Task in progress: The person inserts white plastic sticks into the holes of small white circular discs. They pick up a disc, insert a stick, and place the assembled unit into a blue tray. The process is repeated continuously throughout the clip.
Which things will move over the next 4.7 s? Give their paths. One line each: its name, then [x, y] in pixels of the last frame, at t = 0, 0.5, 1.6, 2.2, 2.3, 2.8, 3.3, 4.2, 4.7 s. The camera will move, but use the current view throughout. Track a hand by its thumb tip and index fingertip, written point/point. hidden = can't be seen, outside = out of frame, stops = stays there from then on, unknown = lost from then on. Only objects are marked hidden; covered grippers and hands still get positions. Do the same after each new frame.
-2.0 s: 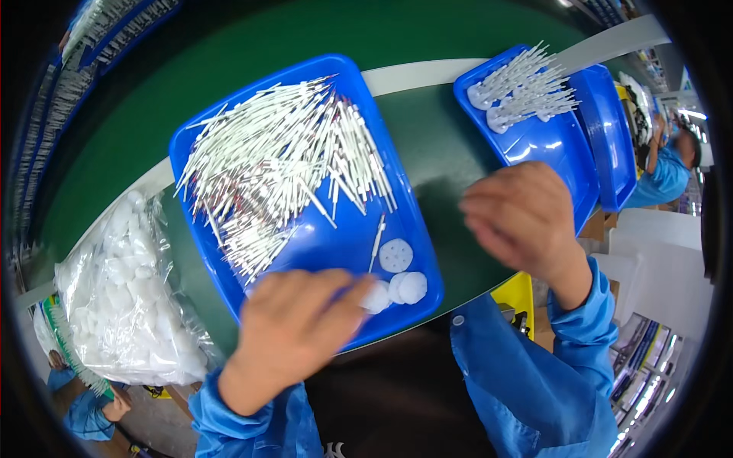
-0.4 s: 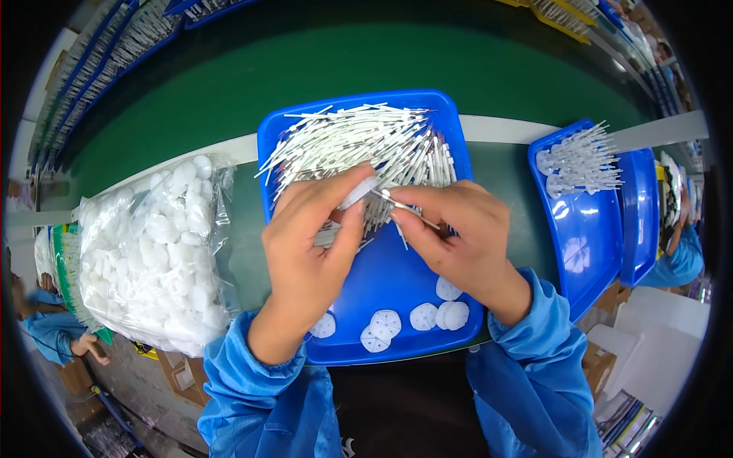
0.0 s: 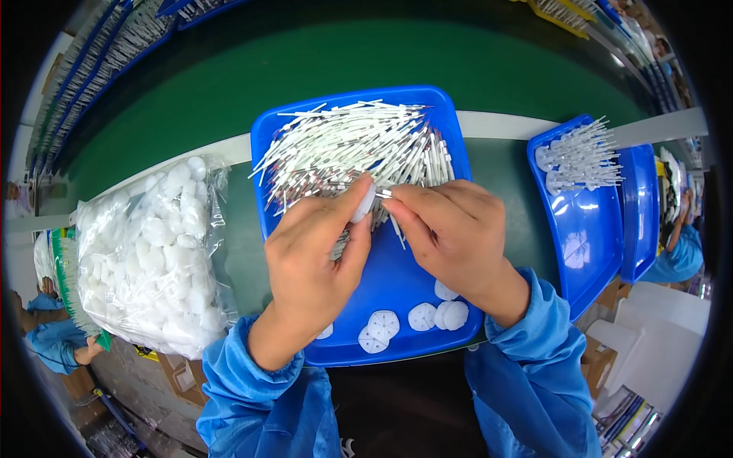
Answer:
white perforated plastic disc: [363, 203] [368, 206] [354, 233] [354, 198] [355, 199] [358, 198] [374, 209] [390, 223] [396, 226]
thin white plastic stick: [387, 196] hidden [377, 274] [386, 241] [391, 243] [389, 225] hidden hidden hidden
thin white plastic stick: hidden hidden [396, 225] [397, 214] [402, 216] [392, 209] [390, 200] hidden hidden
left hand: [361, 221]/[367, 178] [380, 232]/[363, 180] [377, 250]/[345, 209] [361, 213]/[361, 172] [360, 213]/[358, 171] [359, 215]/[366, 178] [371, 228]/[373, 190] [382, 238]/[392, 200] [384, 241]/[397, 208]
right hand: [388, 206]/[398, 196] [398, 211]/[395, 186] [411, 239]/[412, 225] [399, 227]/[394, 209] [402, 227]/[399, 210] [396, 228]/[396, 212] [394, 209]/[401, 204] [403, 234]/[404, 200] [412, 240]/[406, 199]

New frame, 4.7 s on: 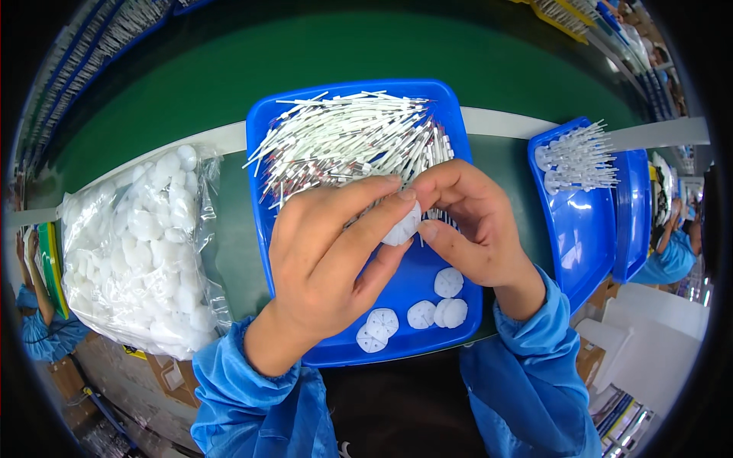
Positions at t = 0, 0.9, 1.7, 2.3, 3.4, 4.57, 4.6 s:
white perforated plastic disc: [400, 222] [399, 244] [351, 189] [370, 207] [383, 224] [373, 231] [369, 231]
thin white plastic stick: hidden [396, 309] [377, 241] [390, 246] hidden [366, 289] [361, 291]
thin white plastic stick: hidden [411, 302] [390, 227] hidden hidden [382, 283] [379, 285]
thin white plastic stick: hidden hidden [395, 209] [389, 199] hidden [397, 279] [395, 281]
left hand: [386, 238]/[403, 203] [393, 261]/[400, 219] [345, 206]/[348, 169] [356, 221]/[371, 184] [381, 246]/[386, 196] [379, 245]/[389, 207] [373, 242]/[382, 205]
right hand: [416, 236]/[411, 194] [369, 167]/[369, 150] [401, 225]/[393, 201] [392, 211]/[400, 202] [397, 233]/[396, 194] [359, 147]/[356, 137] [363, 146]/[360, 137]

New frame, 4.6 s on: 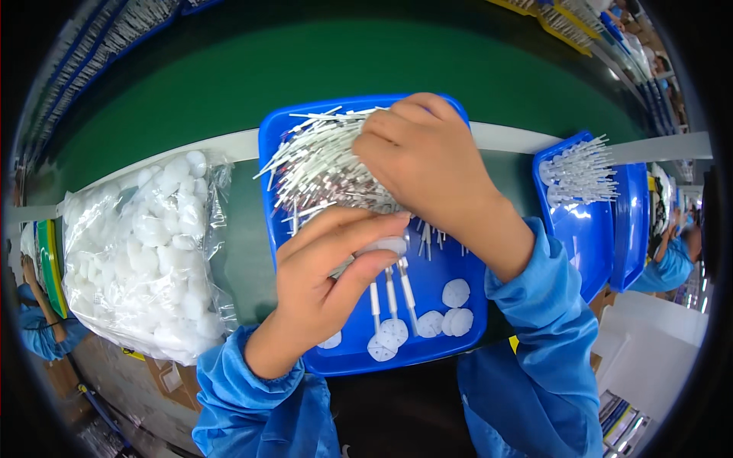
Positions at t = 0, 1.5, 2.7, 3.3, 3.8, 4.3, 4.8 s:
white perforated plastic disc: [384, 245] [357, 212] [382, 215] [376, 219] [393, 233] [400, 239] [373, 225]
thin white plastic stick: [374, 302] [356, 275] hidden hidden hidden hidden [367, 281]
thin white plastic stick: [392, 297] [367, 269] hidden hidden hidden hidden hidden
thin white plastic stick: [408, 293] [387, 261] [398, 257] [412, 260] [405, 265] [398, 270] [391, 276]
thin white plastic stick: hidden [410, 228] [397, 215] [396, 211] [398, 229] [399, 248] [401, 270]
left hand: [387, 255]/[397, 220] [351, 224]/[361, 189] [369, 233]/[381, 196] [383, 242]/[377, 196] [385, 250]/[394, 207] [391, 257]/[411, 211] [361, 237]/[383, 202]
right hand: [376, 159]/[374, 150] [406, 236]/[403, 219] [395, 227]/[409, 221] [395, 229]/[407, 213] [409, 238]/[406, 208] [429, 244]/[432, 226] [428, 186]/[441, 178]

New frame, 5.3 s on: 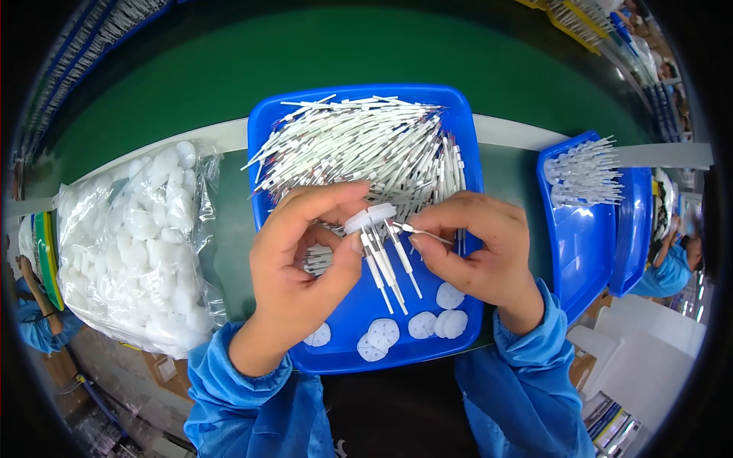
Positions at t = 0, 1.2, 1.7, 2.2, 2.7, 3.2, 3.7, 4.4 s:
white perforated plastic disc: [370, 218] [375, 226] [379, 230] [394, 237] [399, 236] [403, 277] [407, 281] [559, 197]
thin white plastic stick: [421, 232] [392, 221] hidden hidden hidden hidden hidden hidden
left hand: [356, 242]/[362, 189] [364, 251]/[377, 208] [384, 257]/[378, 201] [385, 259]/[402, 209] [379, 256]/[399, 217] [361, 291]/[391, 259] [384, 283]/[389, 276] [330, 284]/[344, 275]
right hand: [416, 240]/[414, 220] [406, 240]/[408, 219] [430, 229]/[430, 192] [416, 243]/[418, 218] [414, 247]/[420, 221] [431, 286]/[428, 277] [423, 286]/[421, 276] [577, 227]/[579, 225]

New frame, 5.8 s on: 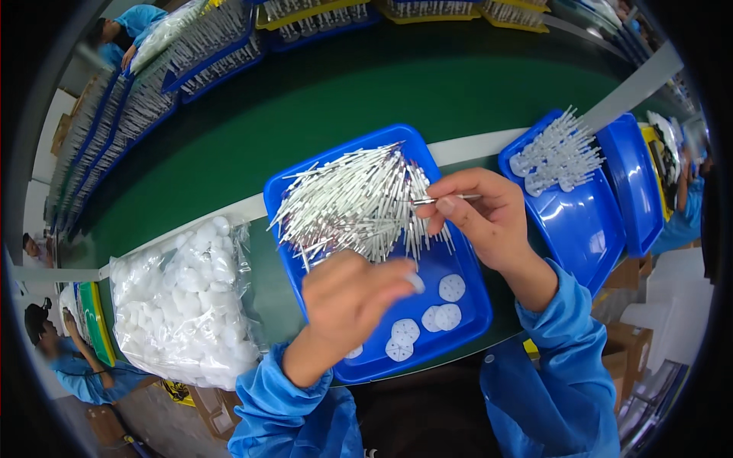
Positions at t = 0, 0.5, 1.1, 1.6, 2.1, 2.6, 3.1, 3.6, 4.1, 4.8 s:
white perforated plastic disc: [412, 282] [359, 231] [357, 232] [358, 226] [372, 238] [373, 235] [378, 246] [386, 249] [387, 249] [329, 225]
thin white plastic stick: [444, 199] [400, 233] [402, 242] [392, 235] [393, 231] [403, 232] hidden hidden hidden [358, 255]
left hand: [404, 287]/[402, 271] [354, 245]/[355, 221] [358, 248]/[348, 210] [359, 243]/[354, 209] [368, 251]/[368, 220] [387, 257]/[368, 215] [385, 259]/[382, 224] [388, 270]/[395, 229] [389, 267]/[387, 220] [339, 231]/[333, 199]
right hand: [435, 213]/[427, 200] [400, 242]/[391, 226] [393, 249]/[390, 232] [393, 247]/[391, 232] [392, 242]/[397, 232] [394, 242]/[392, 223] [396, 254]/[389, 230] [405, 250]/[401, 234] [402, 257]/[403, 237] [403, 236]/[399, 230]

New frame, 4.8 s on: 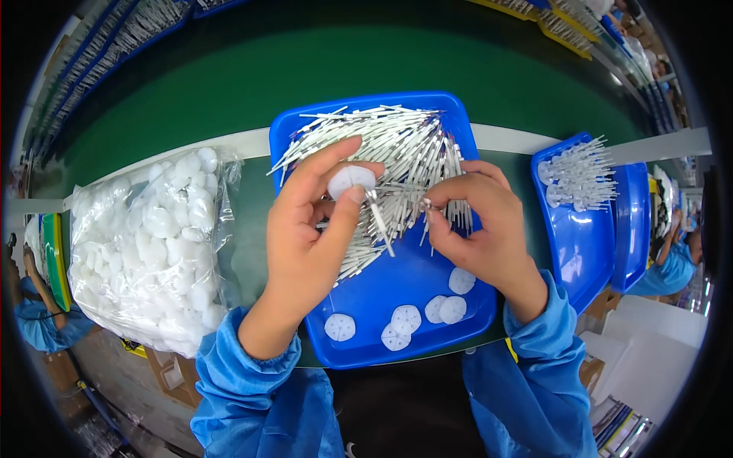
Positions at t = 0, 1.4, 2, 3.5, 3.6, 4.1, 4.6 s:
white perforated plastic disc: [352, 182] [384, 206] [397, 218] [370, 194] [379, 205] [377, 194] [381, 197]
thin white plastic stick: [380, 224] hidden hidden [384, 244] [390, 254] [393, 239] [397, 237]
thin white plastic stick: [427, 206] [402, 196] hidden [397, 235] [403, 247] [407, 231] [411, 231]
thin white plastic stick: hidden hidden hidden [461, 201] [438, 216] [421, 212] [408, 201]
left hand: [362, 192]/[364, 151] [375, 225]/[387, 187] [393, 232]/[400, 195] [375, 206]/[376, 163] [378, 212]/[382, 173] [373, 208]/[381, 173] [377, 214]/[388, 178]
right hand: [428, 213]/[428, 205] [403, 207]/[413, 201] [410, 227]/[412, 192] [444, 204]/[447, 194] [428, 222]/[431, 212] [414, 218]/[413, 200] [402, 217]/[407, 201]

